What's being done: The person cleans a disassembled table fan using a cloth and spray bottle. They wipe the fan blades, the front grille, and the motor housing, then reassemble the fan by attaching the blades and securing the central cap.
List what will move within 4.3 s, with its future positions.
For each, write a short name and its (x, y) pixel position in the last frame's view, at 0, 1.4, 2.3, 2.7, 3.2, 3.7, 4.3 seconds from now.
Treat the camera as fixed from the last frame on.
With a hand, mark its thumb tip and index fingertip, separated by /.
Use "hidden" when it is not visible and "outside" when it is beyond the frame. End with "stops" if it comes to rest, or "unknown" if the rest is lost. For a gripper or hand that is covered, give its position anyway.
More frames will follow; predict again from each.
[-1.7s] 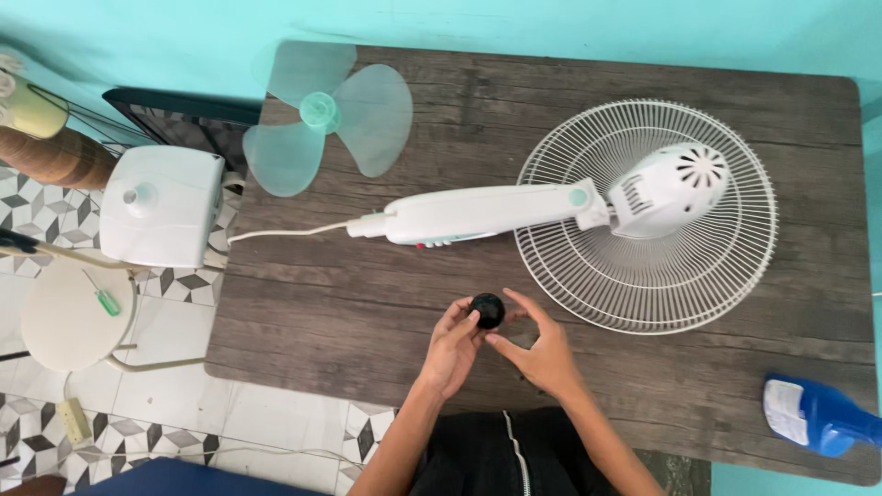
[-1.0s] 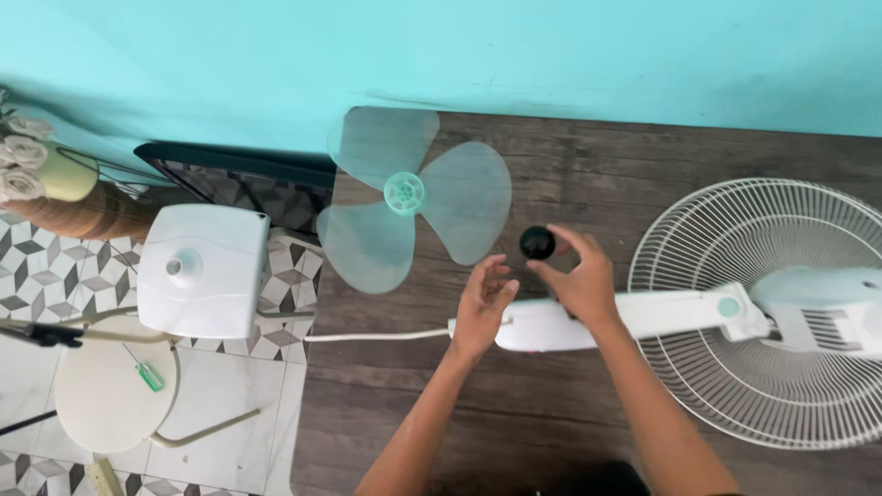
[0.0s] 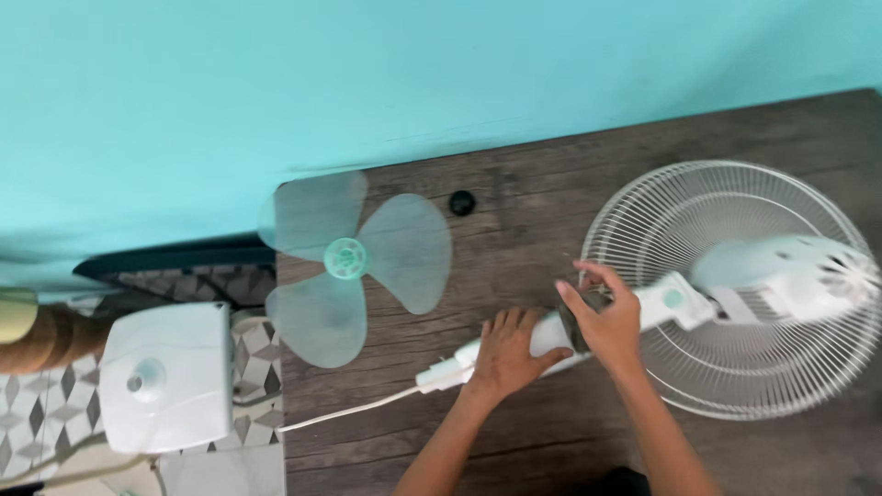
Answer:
white fan body with rear grille: (724, 289) (771, 322) (705, 323) (722, 324) (737, 329) (707, 340) (703, 341)
gray-brown cloth: (582, 314) outside outside outside (841, 407) (798, 430) (760, 371)
left hand: (571, 356)/(540, 310) (662, 423)/(621, 359) (645, 447)/(603, 382) (651, 427)/(626, 378) (664, 434)/(639, 397) (600, 365)/(584, 341) (610, 387)/(597, 362)
right hand: (561, 287)/(576, 266) outside outside outside (831, 370)/(824, 368) (783, 400)/(777, 397) (765, 377)/(758, 359)

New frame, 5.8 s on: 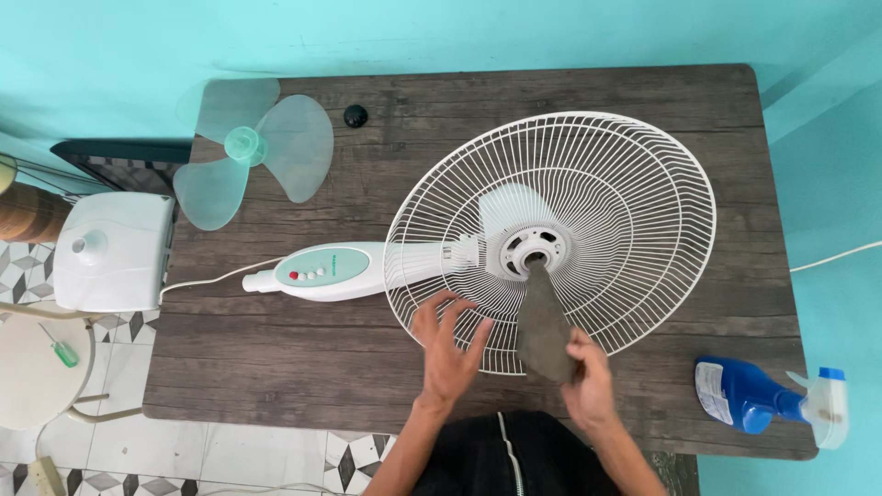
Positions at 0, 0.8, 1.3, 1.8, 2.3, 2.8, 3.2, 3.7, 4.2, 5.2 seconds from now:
gray-brown cloth: (544, 328) (577, 341) (539, 243) (554, 243) (566, 257) (533, 239) (546, 244) (561, 266) (532, 288) (496, 254)
left hand: (490, 322)/(472, 307) (522, 312)/(517, 293) (524, 268)/(513, 242) (524, 268)/(517, 244) (525, 268)/(516, 245) (523, 267)/(514, 249) (525, 268)/(517, 248) (524, 268)/(515, 248) (523, 268)/(513, 250) (477, 294)/(468, 261)
right hand: (571, 351)/(565, 348) (574, 337)/(582, 327) (554, 268)/(528, 233) (569, 265)/(555, 233) (569, 268)/(572, 239) (529, 237)/(542, 234) (547, 231)/(557, 238) (568, 256)/(571, 261) (534, 283)/(537, 284) (502, 252)/(520, 236)

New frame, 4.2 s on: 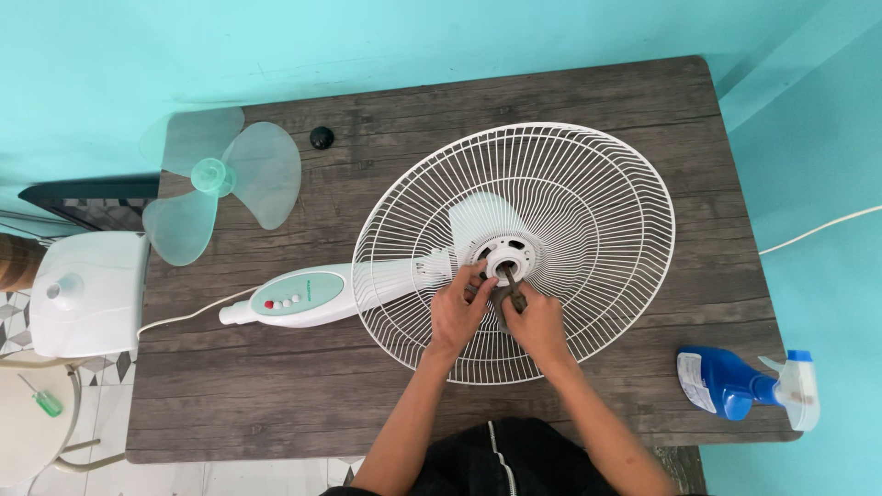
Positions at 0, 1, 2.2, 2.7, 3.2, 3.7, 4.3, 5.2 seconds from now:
gray-brown cloth: (506, 300) (465, 272) (542, 302) (592, 362) (555, 373) (632, 263) (512, 195) (574, 298)
left hand: (494, 283)/(483, 266) (451, 312)/(439, 281) (467, 311)/(450, 283) (533, 342)/(542, 323) (536, 344)/(531, 343) (518, 319)/(491, 283) (527, 305)/(527, 288) (521, 300)/(523, 290)
right hand: (507, 296)/(510, 296) (470, 270)/(487, 252) (554, 320)/(537, 286) (618, 340)/(566, 349) (593, 357)/(563, 350) (644, 274)/(628, 240) (484, 237)/(476, 197) (526, 329)/(552, 291)

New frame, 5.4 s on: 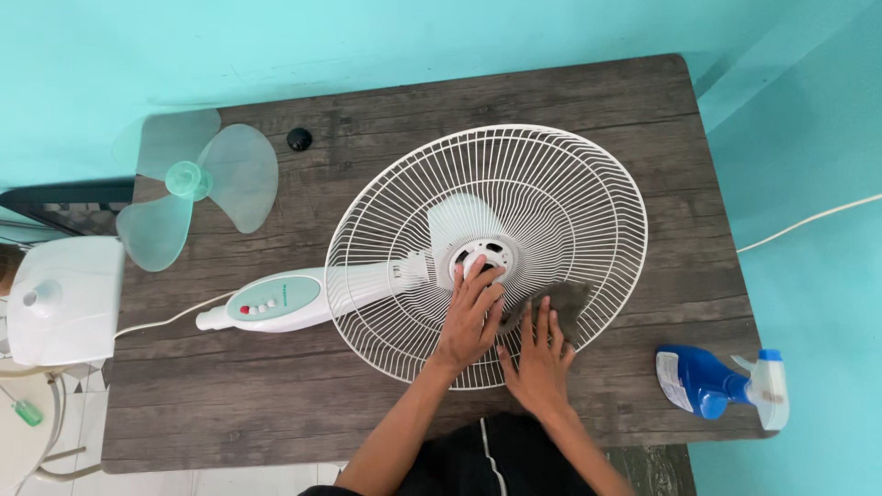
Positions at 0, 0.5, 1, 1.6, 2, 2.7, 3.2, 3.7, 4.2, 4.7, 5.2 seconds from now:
gray-brown cloth: (551, 311) (512, 351) (489, 390) (493, 377) (514, 391) (506, 383) (501, 388) (506, 390) (502, 376) (496, 350) (550, 185)
left hand: (500, 302)/(504, 291) (475, 361)/(475, 333) (477, 390)/(480, 362) (483, 385)/(471, 366) (500, 399)/(489, 390) (481, 370)/(471, 336) (477, 402)/(473, 366) (469, 359)/(477, 363) (473, 364)/(472, 361) (421, 334)/(420, 316) (356, 198)/(358, 180)
right hand: (501, 348)/(529, 307) (501, 397)/(491, 359) (495, 370)/(490, 363) (526, 375)/(519, 352) (527, 396)/(538, 368) (540, 391)/(567, 350) (527, 399)/(524, 376) (548, 361)/(538, 359) (522, 370)/(525, 347) (508, 346)/(503, 326) (546, 181)/(565, 166)

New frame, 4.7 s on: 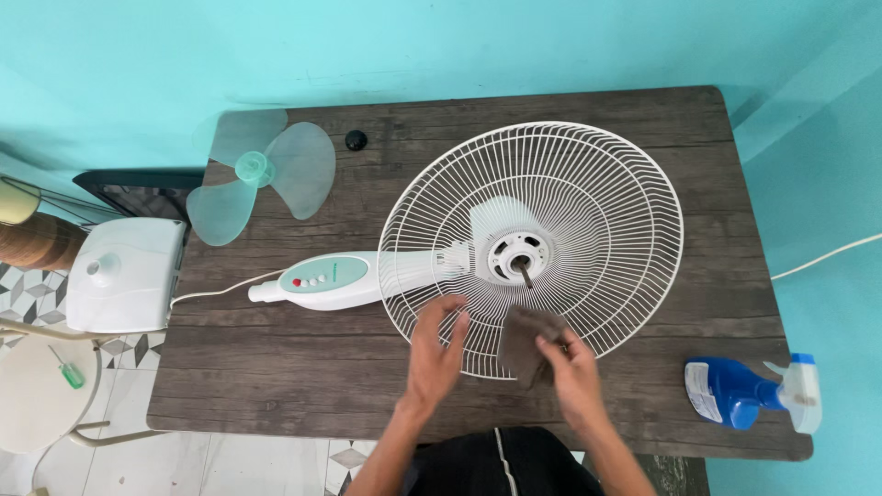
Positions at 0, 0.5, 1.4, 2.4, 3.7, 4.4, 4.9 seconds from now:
gray-brown cloth: (529, 344) (599, 188) (425, 263) (560, 181) (506, 368) (545, 352) (570, 357)
left hand: (465, 315)/(463, 300) (421, 181)/(420, 168) (408, 181)/(429, 178) (383, 212)/(416, 211) (406, 238)/(383, 219) (503, 330)/(487, 291) (522, 359)/(484, 293)
right hand: (542, 341)/(537, 323) (596, 184)/(615, 172) (405, 287)/(401, 275) (568, 188)/(571, 175) (510, 372)/(503, 372) (528, 364)/(528, 358) (570, 349)/(558, 351)

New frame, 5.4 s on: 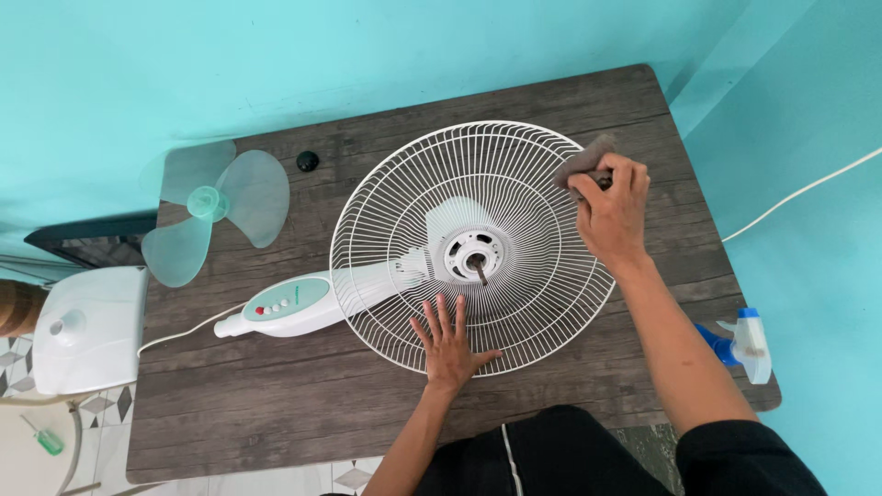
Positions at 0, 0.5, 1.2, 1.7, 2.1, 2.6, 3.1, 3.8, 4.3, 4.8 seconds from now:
gray-brown cloth: (586, 164) (612, 232) (539, 368) (595, 360) (593, 342) (577, 338) (585, 318) (570, 327) (548, 340) (561, 365)
blue spray bottle: (726, 349) (726, 349) (726, 349) (726, 349) (726, 349) (659, 387) (624, 430) (658, 388) (682, 358) (679, 356)
left hand: (503, 358)/(458, 297) (503, 357)/(460, 299) (503, 356)/(460, 300) (582, 339)/(588, 339) (591, 335)/(590, 313) (586, 324)/(585, 318) (557, 290)/(585, 289) (555, 316)/(563, 294) (542, 328)/(546, 315) (564, 353)/(564, 338)
right hand: (584, 196)/(572, 185) (600, 257)/(598, 248) (544, 388)/(532, 386) (616, 357)/(616, 329) (663, 366)/(706, 376) (654, 331)/(665, 318) (601, 376)/(603, 385) (654, 348)/(663, 340) (657, 350)/(731, 354) (584, 363)/(561, 352)

